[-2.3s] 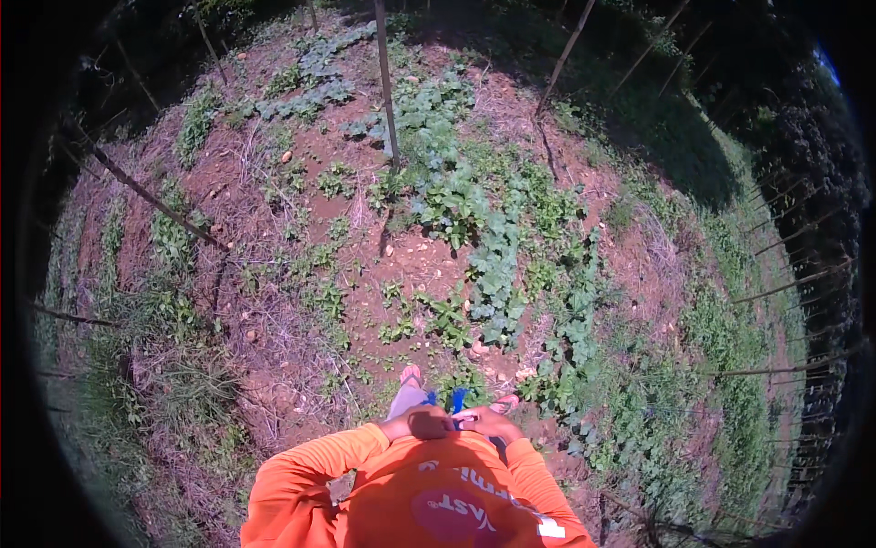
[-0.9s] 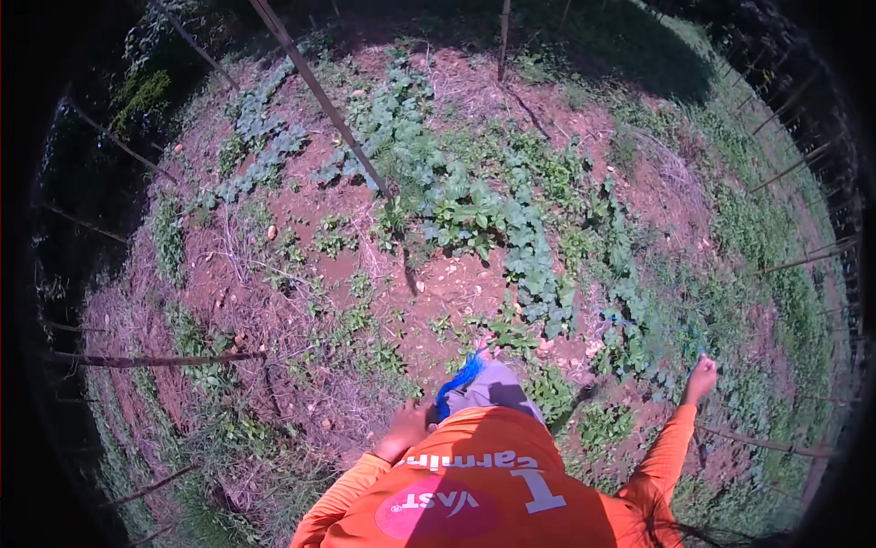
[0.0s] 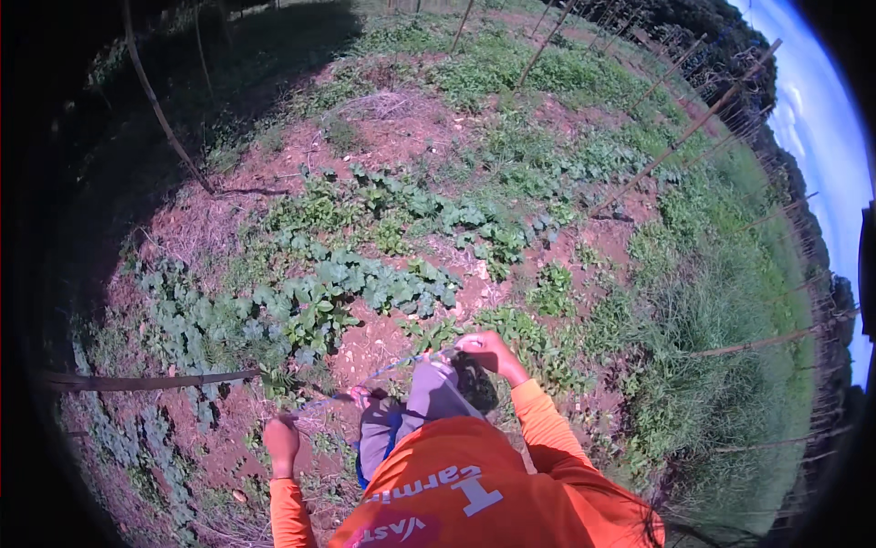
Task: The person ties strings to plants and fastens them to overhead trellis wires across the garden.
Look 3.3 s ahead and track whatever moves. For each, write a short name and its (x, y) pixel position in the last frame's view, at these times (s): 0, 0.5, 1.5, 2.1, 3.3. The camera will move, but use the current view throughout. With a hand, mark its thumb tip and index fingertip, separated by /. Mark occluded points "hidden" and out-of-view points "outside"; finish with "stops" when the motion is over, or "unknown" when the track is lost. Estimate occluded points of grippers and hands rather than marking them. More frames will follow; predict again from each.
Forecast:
blue string: (370, 379) (377, 323) (411, 260) (412, 253) (449, 282)
left hand: (294, 419)/(291, 414) (369, 322)/(363, 324) (403, 255)/(404, 262) (411, 250)/(406, 248) (439, 301)/(448, 302)
right hand: (462, 343)/(458, 346) (392, 323)/(384, 326) (418, 276)/(419, 271) (414, 247)/(413, 246) (440, 247)/(435, 259)

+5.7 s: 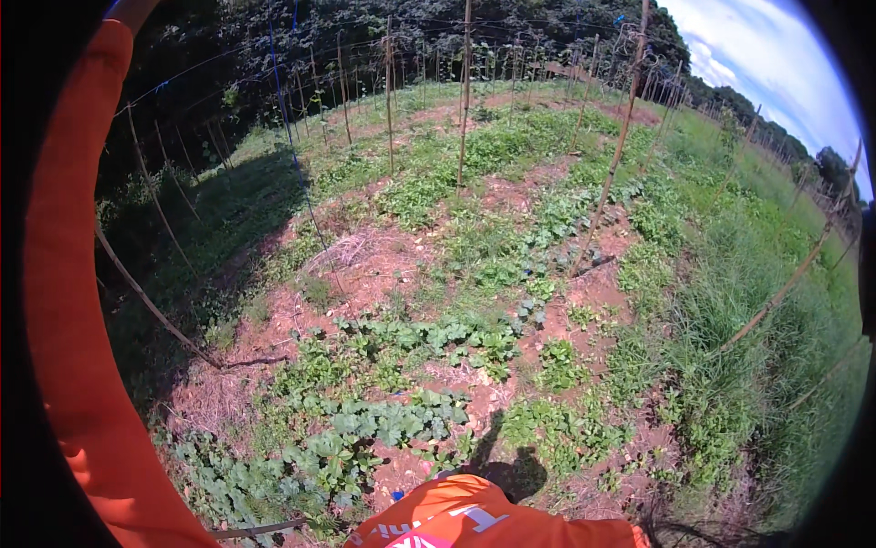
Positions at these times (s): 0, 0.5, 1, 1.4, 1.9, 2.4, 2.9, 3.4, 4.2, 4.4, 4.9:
bundle of blue strings: (398, 496) hidden hidden hidden hidden hidden hidden hidden outside outside (429, 521)
blue string: hidden (284, 65) outside outside outside outside outside outside hidden hidden hidden
right hand: (513, 508)/(513, 508) (461, 312)/(461, 294) outside outside outside outside outside unknown

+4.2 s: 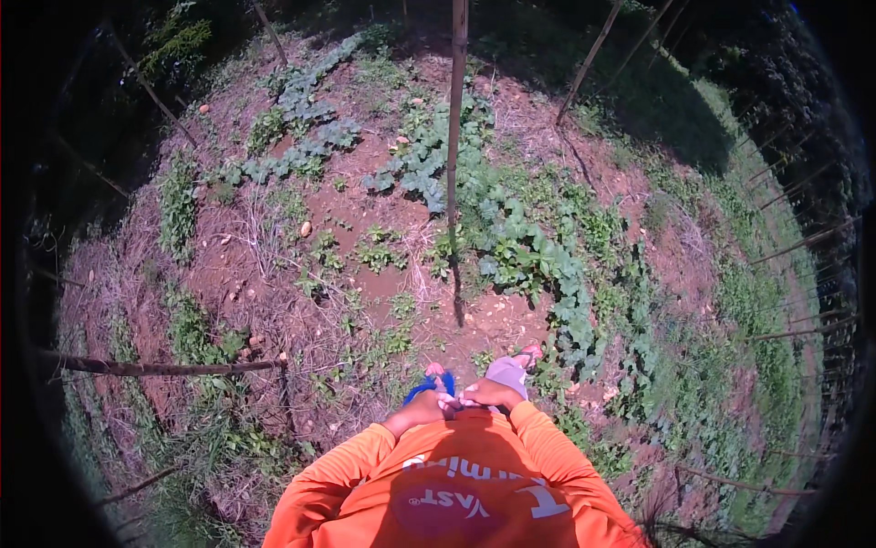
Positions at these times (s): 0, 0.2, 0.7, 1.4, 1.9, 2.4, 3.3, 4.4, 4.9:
bundle of blue strings: (427, 388) (416, 390) (478, 352) (410, 245) stops
blue string: hidden hidden (583, 353) (449, 268) (425, 248) (444, 226) (534, 228) (541, 220) (544, 226)
left hand: (453, 413)/(457, 408) (437, 421)/(443, 410) (410, 407)/(414, 396) (411, 244)/(406, 251) (322, 191)/(319, 191) (436, 223)/(450, 223) (533, 214)/(529, 213) (540, 225)/(538, 223) (540, 222)/(539, 220)
right hand: (463, 399)/(464, 402) (441, 401)/(454, 404) (678, 313)/(676, 309) (497, 299)/(491, 304) (535, 310)/(532, 313) (449, 232)/(449, 231) (540, 237)/(542, 235) (549, 220)/(545, 220) (548, 223)/(548, 224)

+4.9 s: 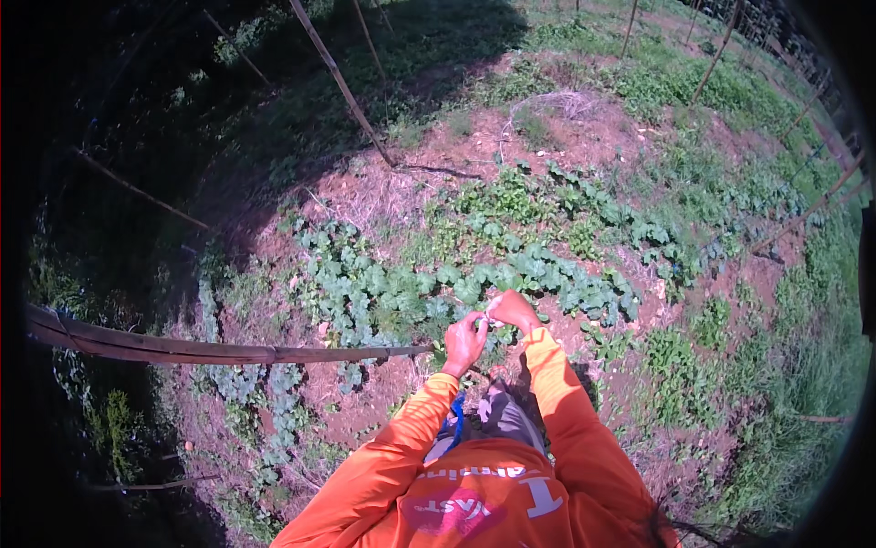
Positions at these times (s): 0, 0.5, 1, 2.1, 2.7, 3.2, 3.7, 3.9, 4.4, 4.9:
blue string: (486, 316) (475, 332) (463, 355) (526, 364) hidden hidden hidden hidden hidden hidden
left hand: (481, 321)/(477, 318) (470, 329)/(469, 328) (467, 368)/(470, 369) (489, 311)/(495, 309) unknown
right hand: (485, 310)/(485, 307) (480, 333)/(481, 330) (479, 328)/(471, 326) (553, 424)/(555, 416) unknown

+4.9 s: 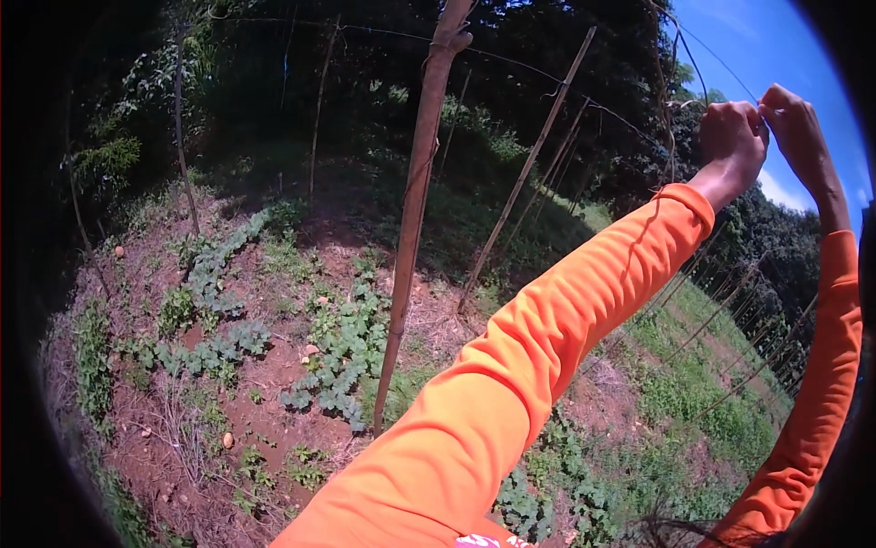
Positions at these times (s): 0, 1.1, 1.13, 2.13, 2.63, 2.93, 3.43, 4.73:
bundle of blue strings: hidden hidden hidden (305, 508) (270, 509) (272, 478) (279, 429) (230, 387)
blue string: (760, 112) (763, 131) (764, 131) hidden hidden hidden hidden hidden
blue string: hidden hidden hidden hidden hidden hidden (283, 355) (251, 270)
left hand: (761, 120)/(754, 127) (761, 133)/(762, 131) (761, 133)/(762, 131) (293, 529)/(298, 528) (252, 517)/(258, 512) (235, 490)/(242, 487) (219, 442)/(226, 443) (232, 238)/(234, 245)
right hand: (761, 106)/(771, 104) (763, 115)/(759, 127) (766, 106)/(765, 117) (312, 516)/(305, 517) (268, 510)/(267, 512) (247, 480)/(247, 484) (291, 339)/(292, 340) (277, 312)/(279, 317)

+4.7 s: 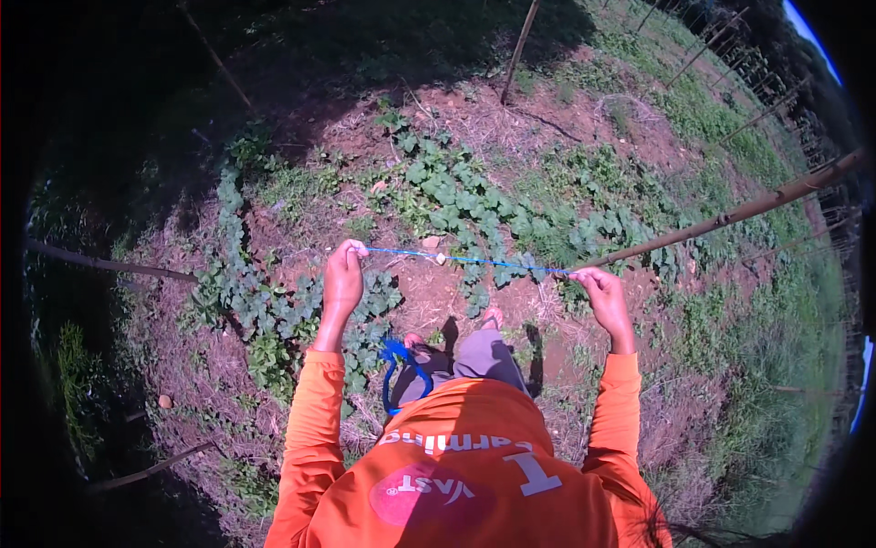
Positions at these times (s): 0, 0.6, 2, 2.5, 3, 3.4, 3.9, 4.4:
blue string: (465, 260) (525, 287) (554, 255) (548, 249) (543, 259) (540, 264) (616, 246) hidden
left hand: (354, 248)/(365, 253) (522, 282)/(517, 278) (547, 259)/(544, 258) (548, 250)/(544, 248) (538, 259)/(536, 260) (542, 258)/(535, 261) (573, 247)/(580, 243) unknown
right hand: (580, 276)/(573, 276) (536, 287)/(528, 290) (562, 249)/(562, 248) (544, 253)/(544, 255) (552, 261)/(555, 257) (542, 264)/(542, 266) (644, 240)/(635, 249) unknown

